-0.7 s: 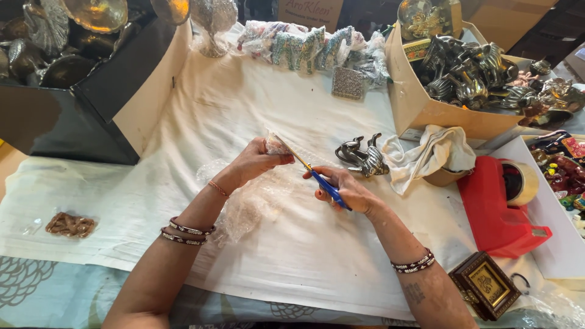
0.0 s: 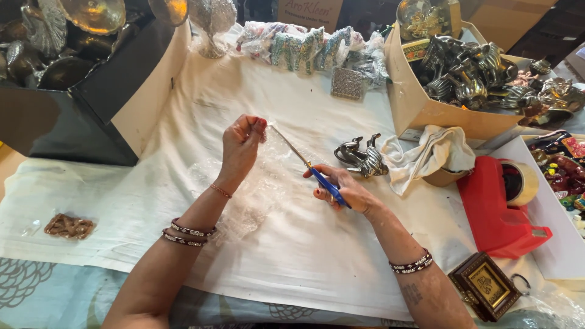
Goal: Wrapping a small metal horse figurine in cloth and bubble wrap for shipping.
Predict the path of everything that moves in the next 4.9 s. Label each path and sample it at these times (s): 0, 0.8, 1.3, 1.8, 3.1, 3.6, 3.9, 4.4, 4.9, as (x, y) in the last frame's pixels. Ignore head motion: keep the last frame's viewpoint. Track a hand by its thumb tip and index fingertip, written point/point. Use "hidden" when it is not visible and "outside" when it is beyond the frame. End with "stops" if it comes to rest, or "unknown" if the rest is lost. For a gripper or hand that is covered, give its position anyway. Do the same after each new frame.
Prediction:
clear bubble wrap sheet: (247, 192) (248, 193) (247, 192) (251, 197) (255, 197) (253, 200) (253, 199) (255, 201) (268, 203)
left hand: (263, 121)/(265, 128) (266, 127)/(269, 124) (267, 126)/(271, 121) (274, 133)/(277, 132) (276, 136)/(270, 115) (273, 139)/(280, 123) (277, 141)/(283, 126) (268, 144)/(277, 140) (283, 144)/(293, 135)
right hand: (311, 193)/(306, 178) (311, 192)/(306, 179) (311, 195)/(305, 180) (314, 190)/(306, 178) (323, 188)/(306, 175) (325, 193)/(306, 181) (320, 192)/(306, 182) (321, 196)/(306, 185) (325, 194)/(307, 181)

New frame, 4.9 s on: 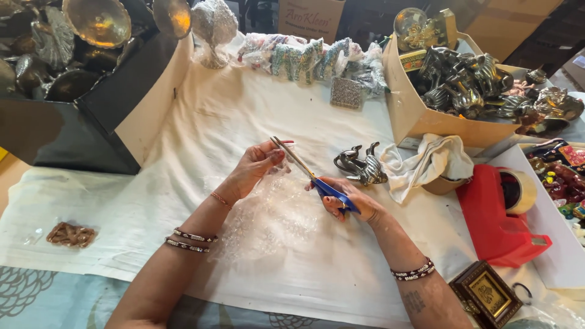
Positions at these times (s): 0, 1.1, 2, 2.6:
left hand: (282, 153)/(293, 145) (288, 155)/(296, 145) (295, 163)/(305, 156) (293, 156)/(292, 151)
right hand: (325, 203)/(307, 190) (321, 206)/(304, 186) (317, 203)/(305, 182) (309, 195)/(305, 179)

